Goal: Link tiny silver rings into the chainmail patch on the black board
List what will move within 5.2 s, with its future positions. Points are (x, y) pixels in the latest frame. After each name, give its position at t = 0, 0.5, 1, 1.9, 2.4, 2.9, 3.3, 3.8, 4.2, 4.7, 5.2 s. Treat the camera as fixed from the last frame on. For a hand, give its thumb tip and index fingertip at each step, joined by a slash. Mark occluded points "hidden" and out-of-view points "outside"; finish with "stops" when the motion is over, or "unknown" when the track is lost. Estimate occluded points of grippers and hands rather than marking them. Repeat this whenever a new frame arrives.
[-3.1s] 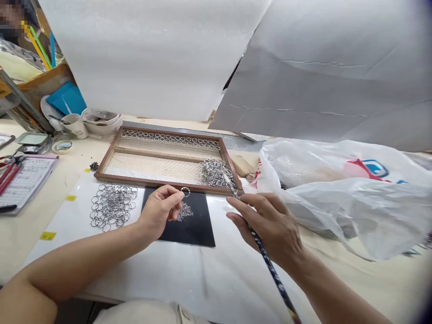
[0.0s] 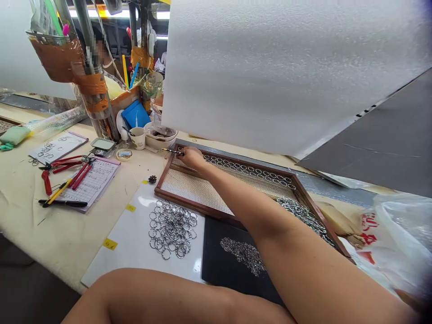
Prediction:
dark patterned pencil tool: (180, 152) (180, 152) (244, 157) outside hidden outside outside outside stops
small white paper piece: hidden hidden hidden hidden hidden hidden hidden hidden (354, 273) outside outside
right hand: (176, 157)/(177, 153) (176, 156)/(177, 152) (224, 149)/(213, 160) (312, 305)/(294, 276) outside outside outside outside/(391, 310) (362, 289)/(329, 275) outside/(361, 318) outside

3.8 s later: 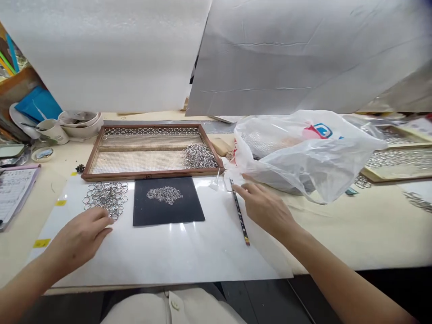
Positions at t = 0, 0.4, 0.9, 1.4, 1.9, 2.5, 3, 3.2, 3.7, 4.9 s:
silver ring: hidden hidden hidden hidden (129, 199) (142, 211) (158, 201) (164, 197) (156, 193) (161, 202)
small white paper piece: hidden (219, 178) (217, 204) (221, 222) (217, 228) (204, 219) (178, 199) (180, 195) (173, 179) (173, 182)
left hand: (112, 224)/(118, 224) (99, 226)/(107, 227) (119, 230)/(131, 211) (116, 207)/(119, 206) (118, 212)/(114, 219) (136, 217)/(138, 220) (156, 203)/(158, 203) (164, 200)/(163, 201) (156, 194)/(155, 195) (162, 206)/(161, 207)
right hand: (251, 195)/(232, 189) (221, 185)/(211, 186) (223, 201)/(208, 199) (225, 217)/(209, 212) (218, 222)/(205, 217) (201, 212)/(188, 211) (163, 196)/(163, 202) (166, 193)/(164, 198) (174, 176)/(170, 175) (180, 180)/(170, 182)

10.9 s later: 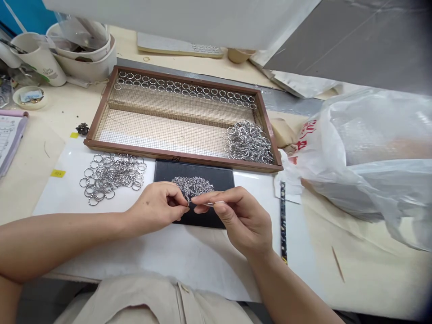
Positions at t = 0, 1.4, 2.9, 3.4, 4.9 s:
silver ring: (188, 203) (188, 202) (186, 193) stops
small white paper piece: (205, 204) (208, 205) (219, 196) (208, 202) (205, 201)
left hand: (187, 208)/(184, 213) (187, 208)/(183, 211) (184, 195)/(183, 199) (181, 195)/(183, 200) (179, 195)/(182, 202)
right hand: (216, 203)/(213, 207) (219, 204)/(216, 207) (221, 198)/(227, 192) (208, 207)/(218, 207) (206, 206)/(215, 208)

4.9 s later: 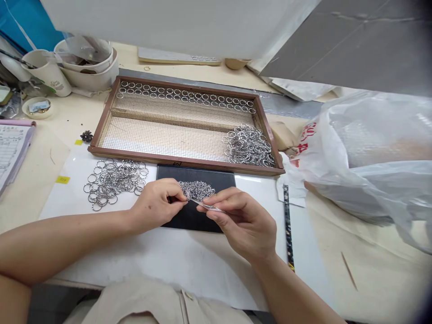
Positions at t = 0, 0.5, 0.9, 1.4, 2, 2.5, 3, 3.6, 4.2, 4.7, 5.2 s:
right hand: (208, 211)/(217, 213) (210, 211)/(218, 212) (208, 210)/(217, 212) (208, 211)/(217, 210) (211, 210)/(219, 211) (209, 210)/(217, 212) (210, 209)/(219, 211) (210, 209)/(217, 211) (216, 208)/(225, 211) (209, 209)/(219, 212) (210, 210)/(219, 211)

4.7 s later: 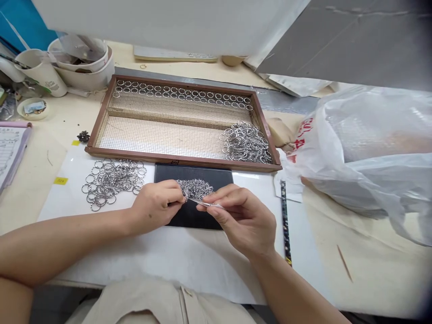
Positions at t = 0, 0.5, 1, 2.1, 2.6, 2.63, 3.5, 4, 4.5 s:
right hand: (207, 206)/(216, 209) (207, 208)/(216, 209) (208, 207)/(217, 210) (210, 207)/(217, 210) (209, 207)/(218, 210) (210, 206)/(219, 210) (209, 208)/(218, 211) (210, 208)/(218, 211) (216, 209)/(225, 213)

